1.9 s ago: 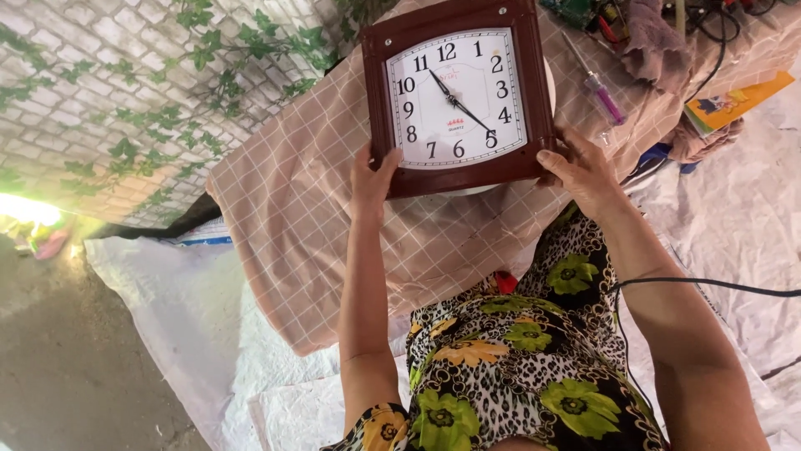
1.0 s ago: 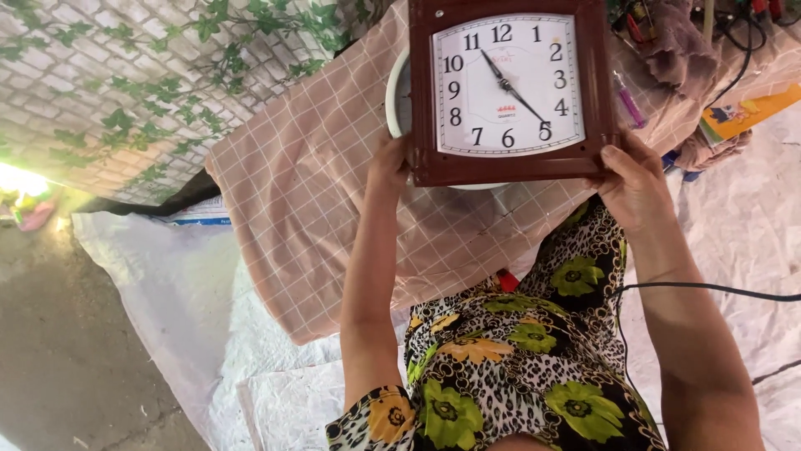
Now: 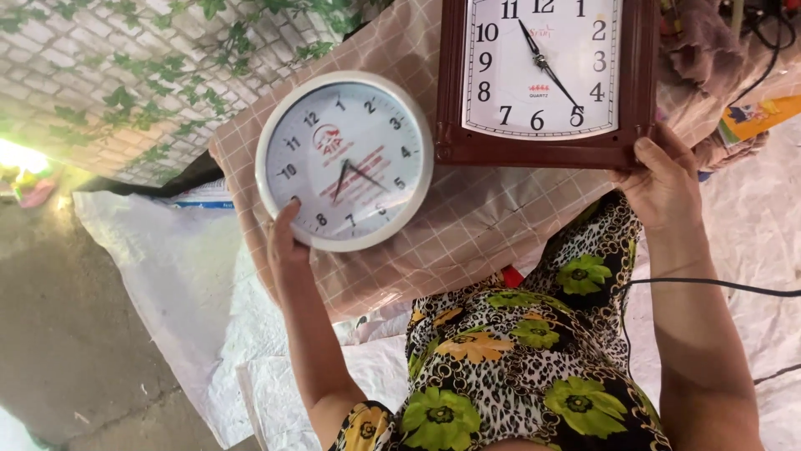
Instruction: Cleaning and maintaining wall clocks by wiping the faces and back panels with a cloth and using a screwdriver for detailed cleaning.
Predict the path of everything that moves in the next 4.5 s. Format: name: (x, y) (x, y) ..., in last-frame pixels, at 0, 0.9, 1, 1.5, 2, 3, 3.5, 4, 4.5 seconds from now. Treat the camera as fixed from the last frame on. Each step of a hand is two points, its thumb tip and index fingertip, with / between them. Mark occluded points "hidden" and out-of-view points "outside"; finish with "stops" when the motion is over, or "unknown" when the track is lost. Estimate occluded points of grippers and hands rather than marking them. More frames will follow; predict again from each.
square brown wall clock: (542, 65) (498, 96) (500, 95) (499, 96) (500, 95) (498, 98) (504, 96) (502, 97) (508, 88)
round white wall clock: (345, 162) (331, 176) (331, 177) (308, 179) (315, 183) (325, 180) (326, 183) (320, 190) (320, 190)
left hand: (299, 204)/(291, 193) (286, 218)/(262, 204) (284, 221)/(267, 212) (272, 234)/(254, 226) (268, 226)/(244, 231) (290, 244)/(266, 234) (301, 249)/(277, 233) (444, 196)/(415, 172) (482, 193)/(446, 153)
right hand: (635, 143)/(634, 118) (585, 153)/(585, 129) (586, 153)/(584, 131) (615, 133)/(625, 125) (527, 152)/(527, 140) (535, 170)/(538, 158) (582, 146)/(594, 131) (586, 158)/(599, 135) (638, 131)/(663, 101)

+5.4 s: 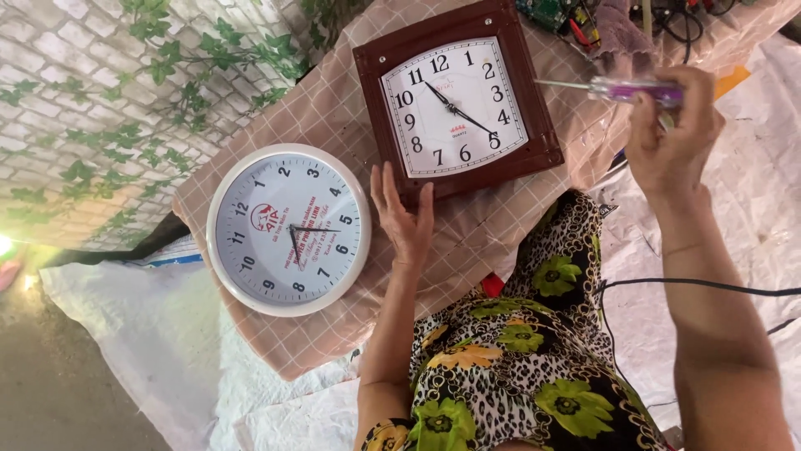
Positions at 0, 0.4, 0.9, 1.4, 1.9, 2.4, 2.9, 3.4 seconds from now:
purple-handled screwdriver: (607, 88) (552, 9) outside outside (509, 11) (500, 33) (587, 105) (579, 103)
left hand: (427, 185)/(386, 166) (409, 187)/(375, 170) (400, 145)/(373, 124) (392, 141)/(368, 117) (390, 143)/(371, 117) (396, 145)/(372, 121) (400, 146)/(366, 122) (399, 146)/(365, 124)
right hand: (651, 86)/(655, 81) outside outside outside (530, 2)/outside (527, 23)/outside (613, 86)/(630, 79) (608, 90)/(625, 80)

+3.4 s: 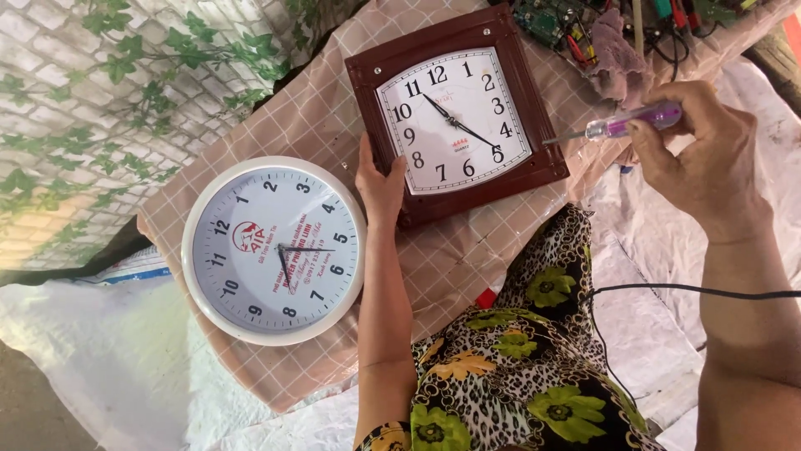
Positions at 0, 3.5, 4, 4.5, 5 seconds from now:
purple-handled screwdriver: (606, 127) (512, 2) outside stops
left hand: (399, 158)/(362, 134) (400, 153)/(364, 128) (401, 153)/(363, 131) (401, 153)/(365, 128) (472, 28)/outside
right hand: (633, 114)/(651, 105) outside unknown

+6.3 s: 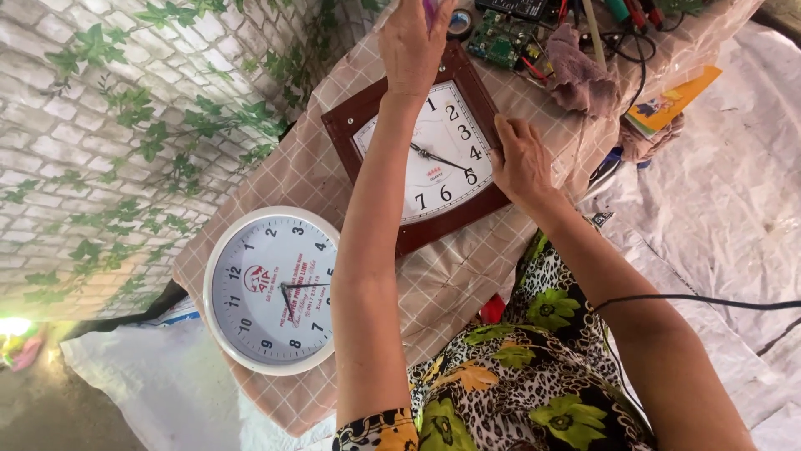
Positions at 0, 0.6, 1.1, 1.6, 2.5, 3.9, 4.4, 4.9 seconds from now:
purple-handled screwdriver: (431, 18) (433, 19) (437, 19) (427, 21) (426, 29) (370, 197) (356, 272) (366, 273)
left hand: (452, 3)/outside (456, 6)/outside (450, 15)/(437, 19) (453, 1)/(426, 10) (443, 34)/(436, 19) (378, 186)/(370, 182) (352, 254)/(354, 252) (362, 263)/(363, 247)
right hand: (491, 154)/(498, 117) (491, 155)/(498, 119) (491, 157)/(498, 120) (490, 156)/(498, 119) (490, 158)/(499, 121) (464, 145)/(460, 119) (465, 109)/(462, 100) (447, 72)/(446, 68)

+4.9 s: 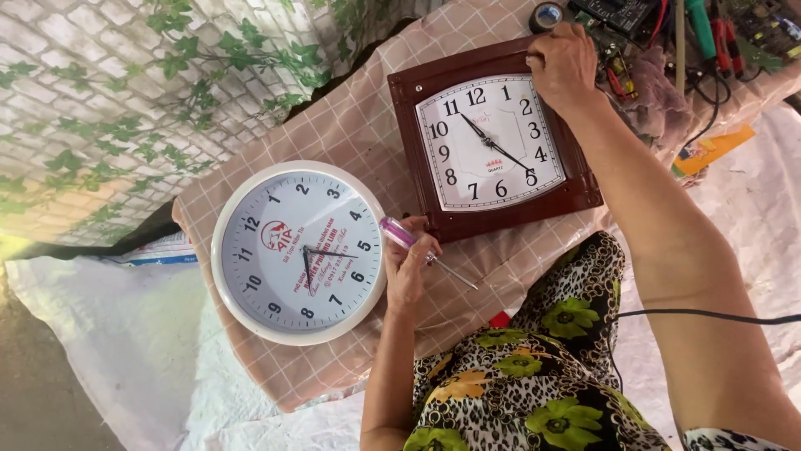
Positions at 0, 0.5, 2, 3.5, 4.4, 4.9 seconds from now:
purple-handled screwdriver: (423, 249) (421, 249) (424, 247) (408, 184) (392, 60) (418, 45)
left hand: (425, 238)/(422, 221) (423, 238)/(422, 222) (425, 236)/(425, 222) (409, 163)/(414, 172) (409, 131)/(369, 95) (412, 146)/(406, 123)
right hand: (530, 60)/(531, 54) (534, 62)/(530, 53) (544, 53)/(534, 49) (442, 96)/(445, 91) (384, 78)/(388, 58) (413, 28)/(423, 18)

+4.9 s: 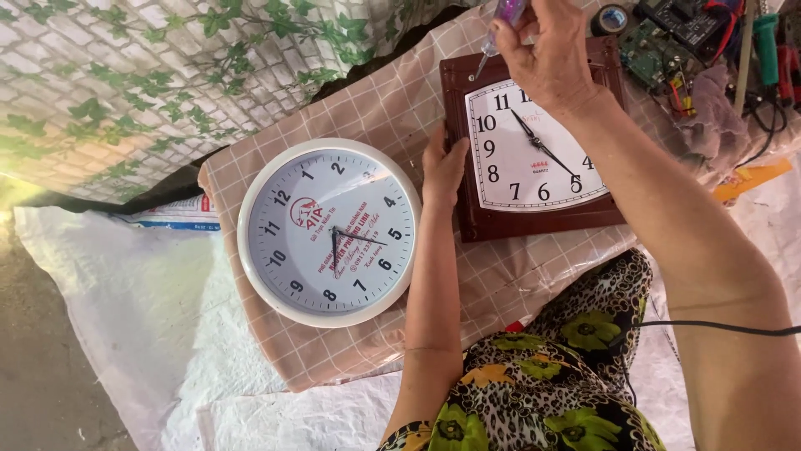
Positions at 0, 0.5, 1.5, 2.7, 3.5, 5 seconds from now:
purple-handled screwdriver: (496, 35) (492, 36) (498, 41) (506, 42) (546, 40) (572, 44)
left hand: (462, 141)/(457, 116) (460, 142)/(458, 114) (460, 140)/(459, 114) (462, 149)/(462, 115) (490, 145)/(485, 117) (503, 157)/(493, 122)
right hand: (494, 16)/(506, 7) (494, 22)/outside (506, 28)/outside (512, 17)/outside (530, 44)/(548, 2) (559, 48)/(571, 9)

